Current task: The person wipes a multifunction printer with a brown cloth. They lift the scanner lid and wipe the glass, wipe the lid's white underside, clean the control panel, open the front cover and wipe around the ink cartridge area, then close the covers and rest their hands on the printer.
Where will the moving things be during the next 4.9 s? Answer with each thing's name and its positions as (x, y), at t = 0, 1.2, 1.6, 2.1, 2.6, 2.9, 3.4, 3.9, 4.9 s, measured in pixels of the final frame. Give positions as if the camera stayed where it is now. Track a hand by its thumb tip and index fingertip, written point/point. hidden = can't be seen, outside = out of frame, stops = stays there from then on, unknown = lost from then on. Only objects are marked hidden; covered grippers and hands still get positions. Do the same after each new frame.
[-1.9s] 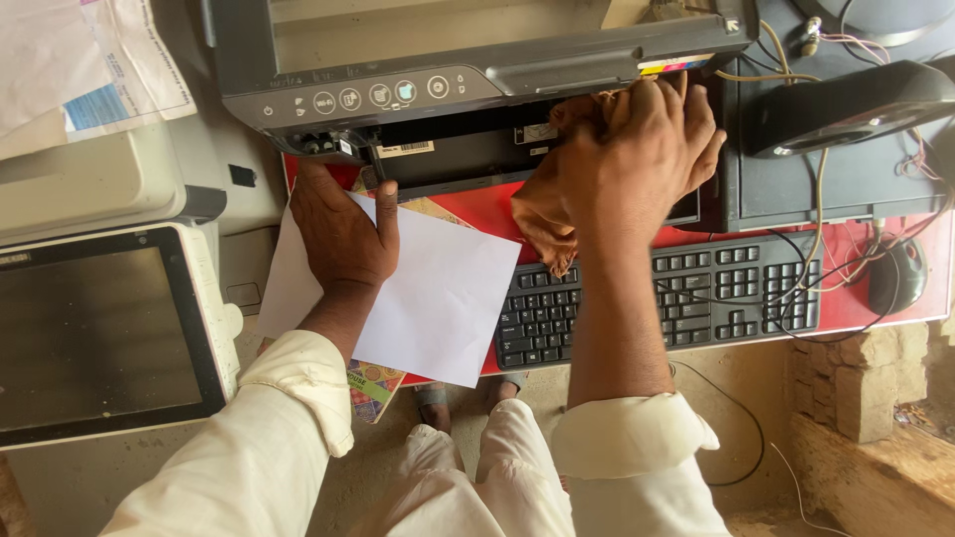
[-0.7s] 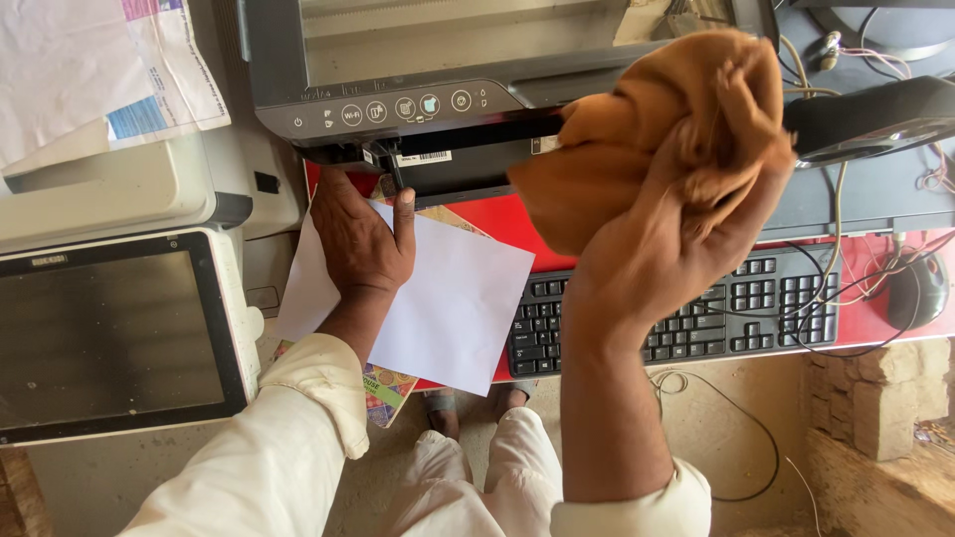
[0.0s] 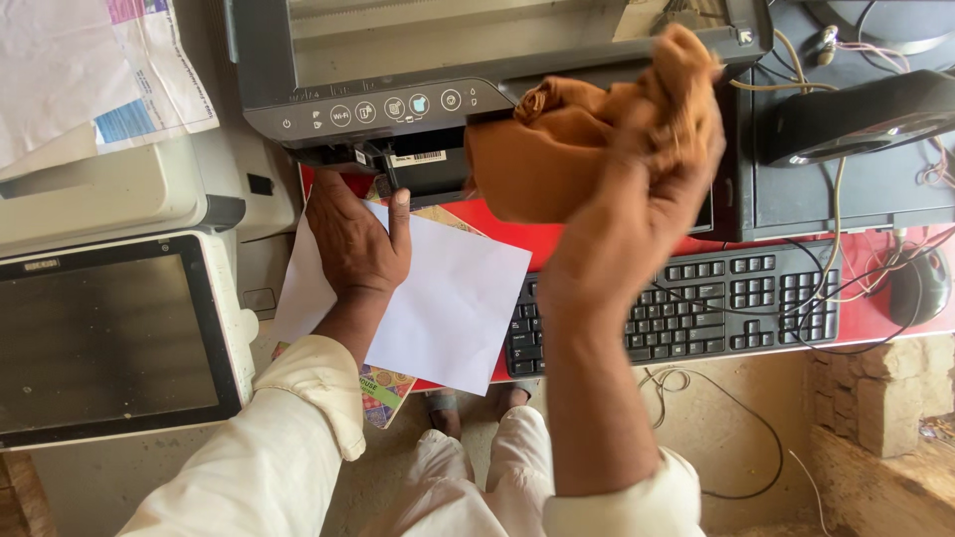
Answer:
brown cloth: (589, 137) (547, 167) (556, 166) (533, 159) (469, 196) (459, 184) (404, 196) (402, 201) (419, 227)
left hand: (407, 190)/(341, 161) (407, 195)/(324, 159) (406, 199)/(326, 166) (405, 198)/(325, 161) (402, 190)/(322, 157) (399, 191)/(321, 158) (398, 195)/(319, 160) (399, 197)/(312, 156) (401, 196)/(308, 157)
right hand: (610, 119)/(662, 86) (609, 122)/(591, 99) (614, 125)/(600, 104) (578, 134)/(566, 109) (487, 188)/(531, 131) (452, 178)/(479, 129) (410, 205)/(418, 156) (404, 207)/(399, 154) (407, 176)/(404, 134)

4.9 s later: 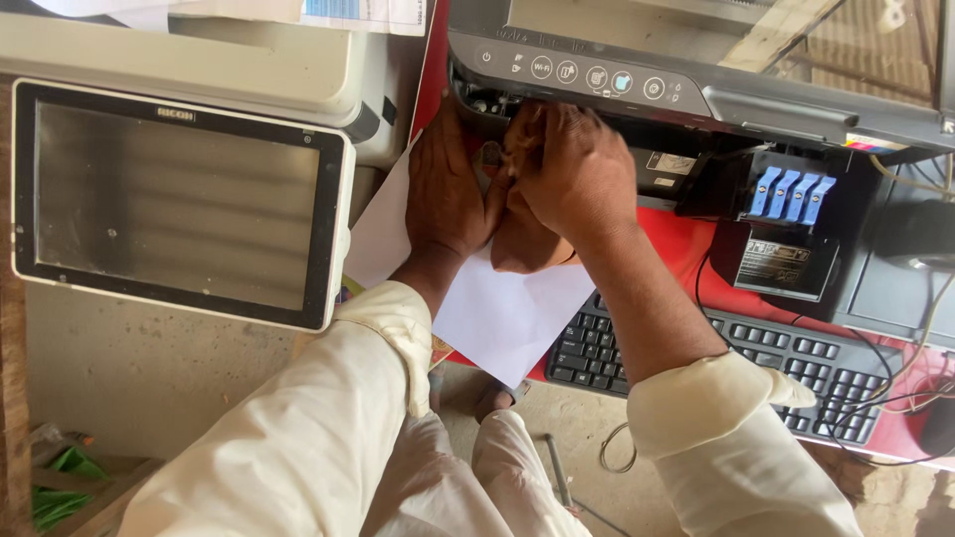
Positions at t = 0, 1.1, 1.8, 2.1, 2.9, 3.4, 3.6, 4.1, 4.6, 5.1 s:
brown cloth: (525, 194) (511, 155) (507, 158) (502, 157) (540, 190) (519, 172) (545, 179) (503, 156) (519, 153) (516, 156)
left hand: (519, 158)/(447, 84) (504, 160)/(447, 83) (500, 156)/(453, 85) (500, 156)/(452, 84) (513, 159)/(446, 86) (486, 163)/(446, 89) stops
right hand: (536, 140)/(551, 97) (517, 154)/(533, 114) (502, 116)/(512, 82) (494, 94)/(517, 63) (576, 106)/(594, 86) (535, 149)/(534, 110) (577, 148)/(580, 111) (489, 176)/(476, 120) (496, 185)/(495, 127) (500, 186)/(488, 134)

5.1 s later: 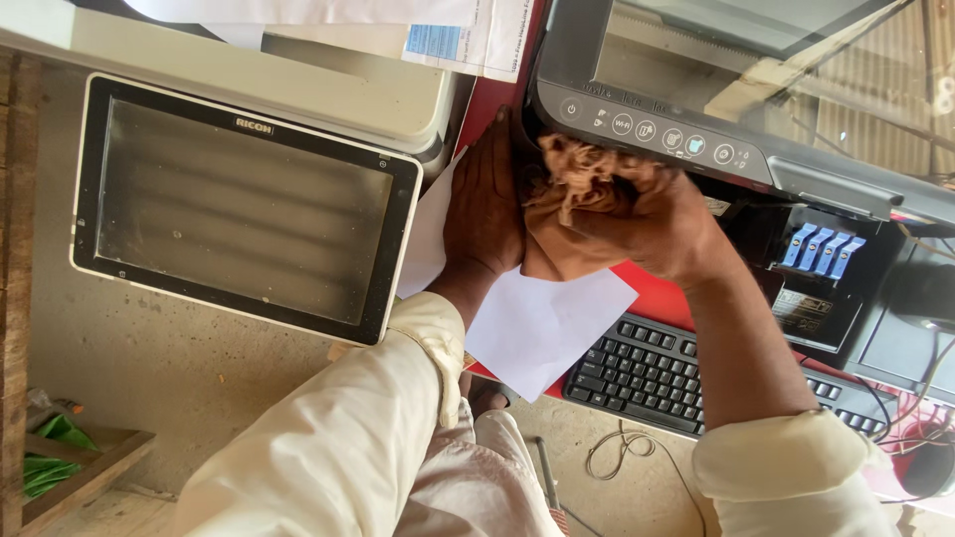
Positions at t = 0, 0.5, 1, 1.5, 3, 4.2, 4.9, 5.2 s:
brown cloth: (579, 194) (577, 195) (582, 202) (568, 198) (662, 225) (628, 226) (572, 218) (651, 238)
left hand: (529, 182)/(500, 110) (539, 183)/(502, 110) (546, 183)/(503, 110) (543, 184)/(503, 111) (559, 188)/(504, 117) stops
right hand: (559, 220)/(554, 169) (555, 223)/(563, 158) (586, 220)/(585, 177) (585, 162)/(599, 138) (682, 226)/(692, 227) (618, 231)/(661, 237) (560, 246)/(580, 228) (650, 237)/(692, 240)

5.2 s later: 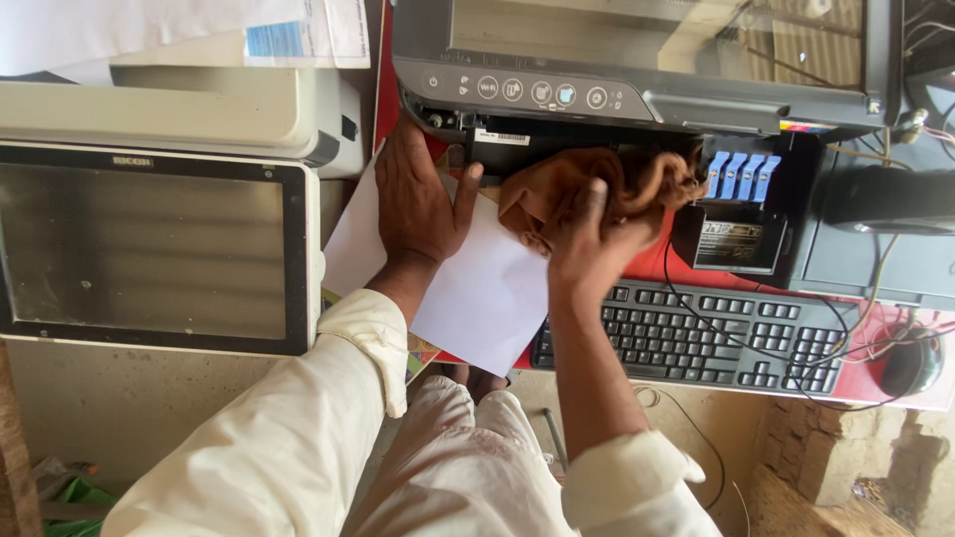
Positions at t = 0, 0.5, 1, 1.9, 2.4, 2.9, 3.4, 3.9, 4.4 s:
brown cloth: (589, 191) (568, 183) (584, 169) (561, 176) (635, 156) (640, 145) (649, 149) (640, 128) (694, 158)
left hand: (481, 160)/(410, 102) (479, 158)/(408, 99) (483, 160)/(411, 99) (479, 158)/(408, 100) (477, 166)/(410, 108) (481, 159)/(412, 91) (487, 161)/(413, 86) (485, 159)/(408, 81) (488, 155)/(409, 78)
right hand: (587, 191)/(631, 183) (570, 201)/(599, 154) (567, 174)/(596, 125) (596, 173)/(618, 133) (575, 152)/(597, 109) (580, 157)/(630, 104) (582, 156)/(632, 96) (606, 156)/(639, 103) (641, 141)/(754, 110)

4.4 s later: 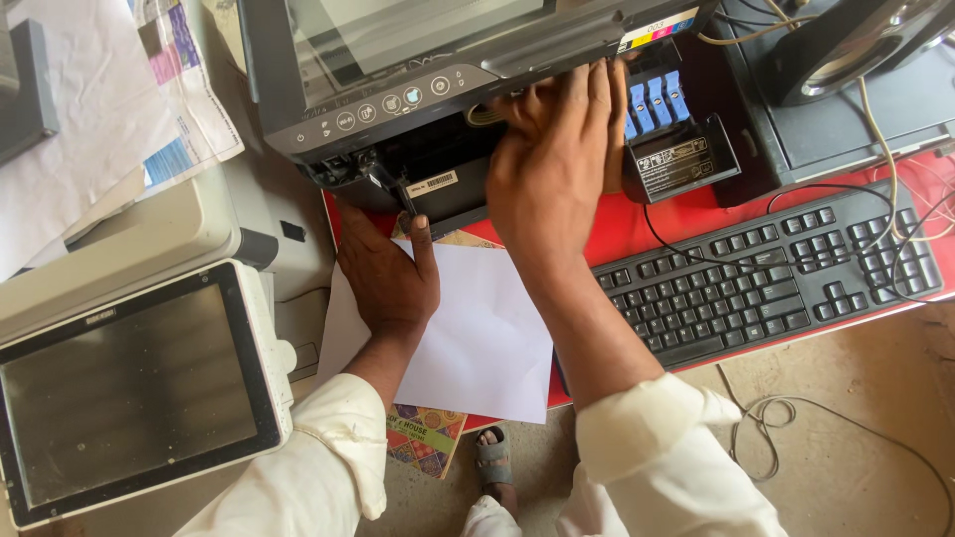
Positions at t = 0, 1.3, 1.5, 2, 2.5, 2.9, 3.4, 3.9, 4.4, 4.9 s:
brown cloth: (567, 119) (599, 146) (597, 149) (574, 151) (510, 172) (513, 172) (517, 164) (510, 169) (526, 163) (522, 151)
right hand: (520, 134)/(579, 57) (510, 139)/(572, 79) (507, 137)/(571, 82) (497, 142)/(522, 107) (445, 226)/(445, 177) (443, 210)/(450, 152) (438, 186)/(429, 150) (403, 163)/(402, 155) (416, 154)/(423, 134) (410, 160)/(417, 140)

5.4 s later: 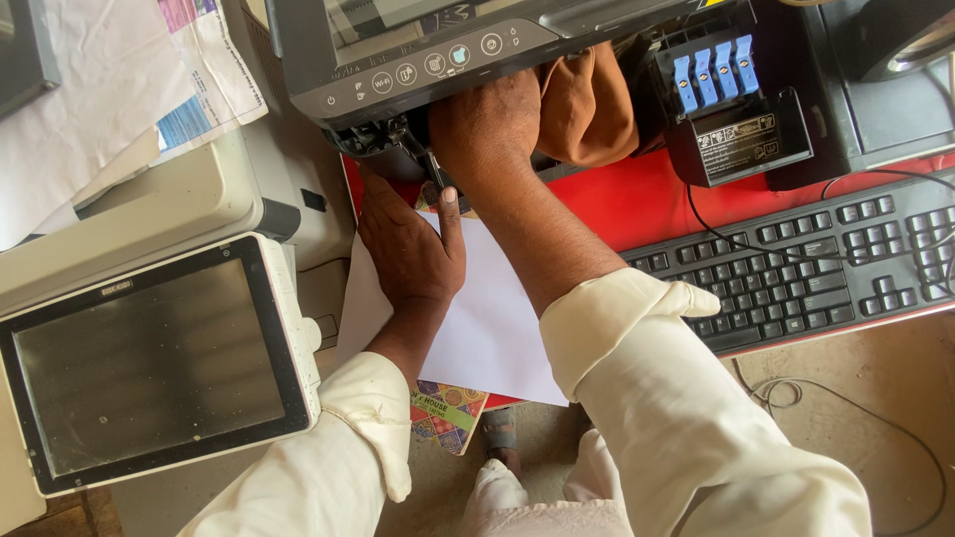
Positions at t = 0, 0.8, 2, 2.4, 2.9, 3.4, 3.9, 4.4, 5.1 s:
brown cloth: (575, 107) (555, 109) (552, 134) (592, 168) (584, 177) (542, 211) (827, 330) (852, 318) (907, 250)
left hand: (453, 189)/(361, 159) (451, 190)/(363, 160) (453, 191)/(363, 161) (456, 190)/(368, 161) (458, 190)/(368, 159) (455, 187)/(369, 158) (450, 185)/(366, 157) (453, 195)/(364, 171) (715, 109)/(678, 47)
right hand: (445, 93)/(463, 97) (426, 115)/(429, 103) (440, 134)/(425, 101) (476, 148)/(483, 95) (499, 157)/(500, 126) (552, 231)/(551, 169) (942, 301)/outside (945, 302)/(888, 257) outside/(863, 181)

